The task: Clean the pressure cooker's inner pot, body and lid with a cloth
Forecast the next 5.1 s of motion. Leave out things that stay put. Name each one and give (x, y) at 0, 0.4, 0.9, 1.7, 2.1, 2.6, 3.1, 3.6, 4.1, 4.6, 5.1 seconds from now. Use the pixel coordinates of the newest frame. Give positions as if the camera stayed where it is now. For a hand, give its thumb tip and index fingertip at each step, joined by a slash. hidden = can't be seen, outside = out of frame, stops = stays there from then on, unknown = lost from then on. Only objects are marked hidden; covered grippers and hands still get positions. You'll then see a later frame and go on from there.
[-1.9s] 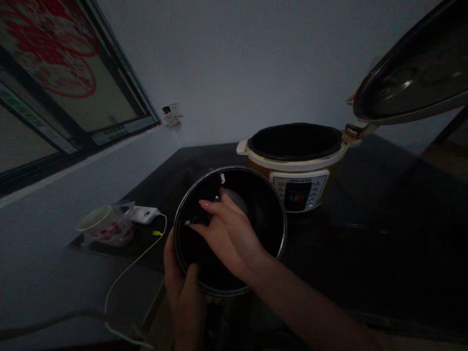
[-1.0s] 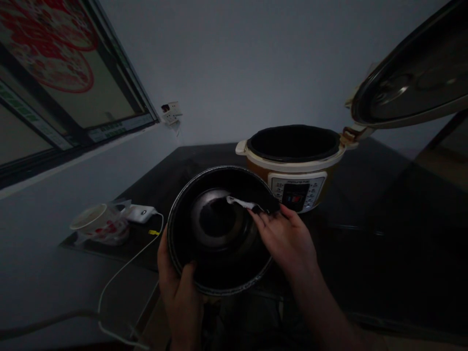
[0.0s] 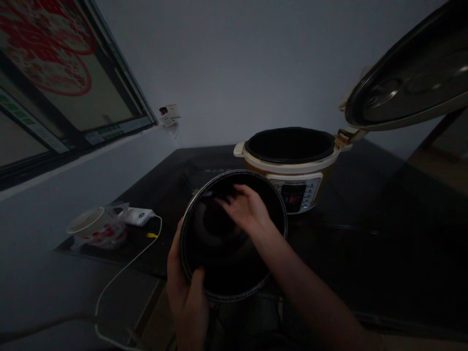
black and white cloth: (222, 193) (249, 200) (216, 205) (256, 227) (233, 194) (262, 223) (255, 185) (268, 223) (209, 265) (208, 208) (243, 207)
left hand: (201, 257)/(178, 229) (199, 257)/(175, 231) (205, 258)/(184, 227) (201, 258)/(189, 221) (203, 255)/(191, 218) (204, 256)/(195, 217) (203, 254)/(194, 217) (203, 253)/(194, 216) (195, 252)/(186, 215) stops
right hand: (232, 187)/(234, 181) (264, 203)/(265, 197) (220, 200)/(222, 187) (260, 236)/(252, 241) (240, 207)/(231, 216) (267, 238)/(256, 233) (269, 197)/(253, 195) (272, 238)/(262, 232) (220, 274)/(196, 259) (207, 222)/(199, 205) (245, 218)/(239, 204)

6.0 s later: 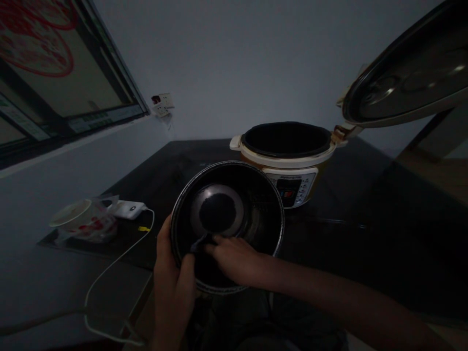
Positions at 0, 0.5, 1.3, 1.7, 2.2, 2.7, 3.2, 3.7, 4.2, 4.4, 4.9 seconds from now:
gold inner pot with black interior: (227, 227) (232, 228) (234, 229) (236, 231) (235, 233) (231, 233) (232, 233) (231, 233) (233, 234) (235, 236) (236, 238)
black and white cloth: (206, 248) (241, 237) (246, 204) (208, 205) (205, 221) (215, 239) (224, 210) (232, 239) (249, 206) (233, 199) (229, 203)
left hand: (189, 244)/(175, 210) (192, 245)/(180, 212) (194, 247)/(183, 212) (196, 248)/(184, 214) (192, 250)/(182, 216) (188, 249)/(176, 216) (190, 251)/(176, 217) (188, 249)/(174, 216) (189, 252)/(176, 219) (193, 253)/(180, 219) (191, 253)/(180, 219)
right hand: (218, 257)/(202, 252) (248, 243)/(241, 242) (246, 213)/(239, 204) (215, 222)/(201, 206) (213, 245)/(196, 230) (227, 251)/(212, 249) (231, 231)/(215, 216) (243, 260)/(232, 255) (250, 221)/(241, 211) (242, 212)/(228, 199) (236, 213)/(222, 207)

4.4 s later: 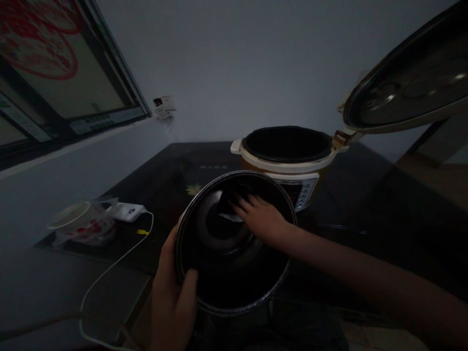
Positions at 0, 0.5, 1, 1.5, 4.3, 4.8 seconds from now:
black and white cloth: (234, 203) (230, 208) (240, 244) (206, 264) (299, 253) (280, 245)
left hand: (192, 259)/(181, 224) (190, 259)/(180, 225) (189, 259)/(180, 224) (190, 256)/(179, 224) (291, 256)/(299, 237) (291, 275)/(298, 252)
right hand: (243, 216)/(228, 203) (237, 218)/(222, 212) (238, 256)/(232, 255) (221, 276)/(202, 261) unknown

